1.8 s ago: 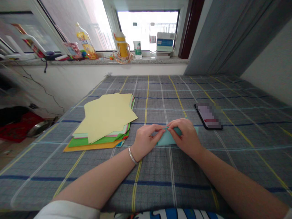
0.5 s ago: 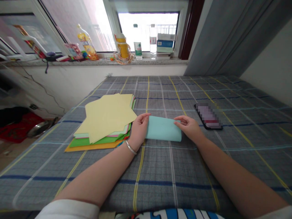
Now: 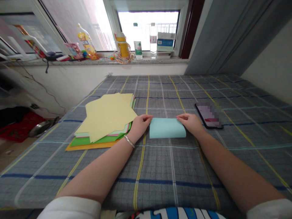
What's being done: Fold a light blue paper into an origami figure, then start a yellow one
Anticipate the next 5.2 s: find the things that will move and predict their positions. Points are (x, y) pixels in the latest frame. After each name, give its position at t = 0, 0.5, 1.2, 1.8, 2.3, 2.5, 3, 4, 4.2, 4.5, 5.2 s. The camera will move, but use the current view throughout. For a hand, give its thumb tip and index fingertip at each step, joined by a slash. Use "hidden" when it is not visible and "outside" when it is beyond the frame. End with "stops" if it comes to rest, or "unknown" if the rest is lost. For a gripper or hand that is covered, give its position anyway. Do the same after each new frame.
left hand: (151, 118)/(153, 118) (152, 123)/(154, 124) (151, 124)/(158, 126) (163, 130)/(165, 124) (167, 134)/(166, 126) (166, 136)/(166, 128) (166, 134)/(167, 126) (154, 122)/(157, 121) (153, 121)/(155, 119) (153, 122)/(155, 121) (157, 126)/(156, 122)

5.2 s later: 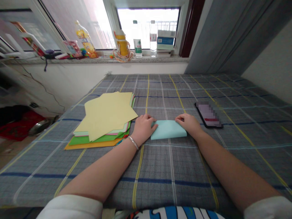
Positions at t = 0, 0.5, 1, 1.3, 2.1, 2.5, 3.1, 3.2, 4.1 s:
left hand: (157, 125)/(155, 121) (160, 128)/(166, 126) (166, 135)/(168, 125) (167, 135)/(168, 124) (161, 142)/(160, 122) (154, 143)/(155, 121) (152, 142)/(154, 121) (152, 143)/(154, 121) (162, 143)/(165, 134)
right hand: (177, 120)/(176, 121) (177, 120)/(176, 121) (176, 119)/(175, 119) (166, 132)/(161, 122) (170, 141)/(168, 120) (174, 140)/(173, 118) (183, 139)/(177, 120) (183, 139)/(177, 120) (170, 141)/(165, 137)

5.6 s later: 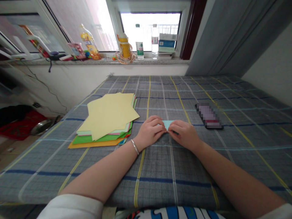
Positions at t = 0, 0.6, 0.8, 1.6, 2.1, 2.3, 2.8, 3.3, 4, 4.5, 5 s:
light blue paper sheet: (167, 125) (167, 124) (167, 122) (163, 117) (167, 122) (167, 123) (166, 123) (172, 120) (168, 121) (163, 116) (164, 126)
left hand: (166, 131)/(165, 132) (163, 128)/(163, 129) (163, 127)/(162, 129) (156, 121)/(155, 122) (161, 126)/(163, 127) (166, 130)/(164, 130) (162, 129)/(160, 129) (152, 124)/(150, 125) (159, 124)/(157, 126) (153, 120)/(151, 122) (155, 126)/(151, 118)
right hand: (169, 130)/(169, 132) (172, 128)/(172, 130) (174, 127)/(174, 129) (180, 124)/(182, 120) (174, 127)/(173, 129) (170, 129)/(170, 131) (172, 128)/(172, 131) (184, 123)/(183, 125) (181, 125)/(180, 127) (186, 121)/(187, 121) (175, 127)/(175, 121)

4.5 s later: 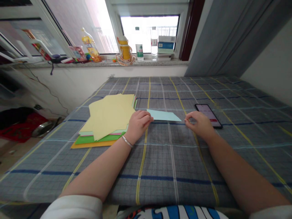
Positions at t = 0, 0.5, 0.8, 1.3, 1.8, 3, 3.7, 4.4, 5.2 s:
light blue paper sheet: (163, 116) (164, 126) (164, 126) (167, 122) (173, 117) (171, 123) (169, 123) (168, 122) (167, 121)
left hand: (153, 119)/(151, 122) (155, 126)/(151, 118) (151, 122)/(150, 119) (150, 116)/(150, 115) (156, 122)/(156, 123) (154, 122)/(154, 123) (154, 121)/(152, 124) (156, 127)/(154, 121) (155, 125)/(144, 107)
right hand: (185, 120)/(186, 121) (175, 126)/(175, 121) (175, 126)/(174, 115) (179, 121)/(180, 121) (184, 117)/(184, 116) (189, 120)/(187, 114) (170, 146)/(163, 131) (181, 144)/(167, 130) (178, 143)/(163, 133)

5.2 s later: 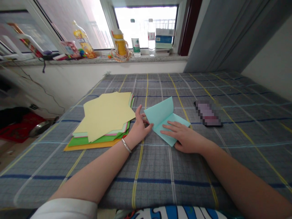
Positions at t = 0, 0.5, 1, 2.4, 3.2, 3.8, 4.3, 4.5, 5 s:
left hand: (152, 124)/(141, 106) (154, 126)/(152, 110) (158, 130)/(158, 115) (159, 138)/(158, 117) (161, 138)/(167, 135) (162, 139)/(169, 135) (162, 142)/(169, 135) (159, 142)/(167, 139) (156, 136)/(157, 137)
right hand: (177, 143)/(161, 133) (173, 141)/(170, 144) (170, 127)/(175, 133) (173, 127)/(176, 129) (173, 127)/(177, 129) (173, 126)/(177, 128) (170, 135)/(168, 133) stops

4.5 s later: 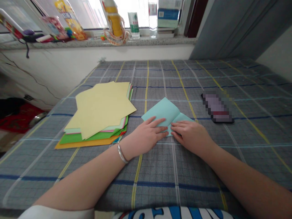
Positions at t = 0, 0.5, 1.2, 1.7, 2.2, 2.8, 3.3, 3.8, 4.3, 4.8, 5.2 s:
light blue paper sheet: (167, 116) (168, 118) (169, 119) (168, 118) (169, 118) (169, 118) (170, 119) (171, 120) (172, 121) (172, 120) (169, 119)
left hand: (161, 140)/(170, 136) (158, 133)/(159, 134) (160, 140)/(161, 140) (164, 140)/(166, 138) (168, 134)/(169, 135) (167, 135)/(170, 126) (166, 137)/(170, 126) (165, 137)/(170, 126) (164, 136)/(170, 126) (158, 136)/(167, 128) (166, 140)/(167, 130)
right hand: (173, 132)/(171, 131) (172, 132)/(171, 131) (172, 133)/(172, 131) (173, 133)/(171, 130) (172, 132)/(172, 131) (168, 134)/(175, 128) (175, 133)/(180, 127) (188, 131)/(193, 128) (197, 133)/(201, 128) (200, 134)/(183, 119) (174, 134)/(173, 134)

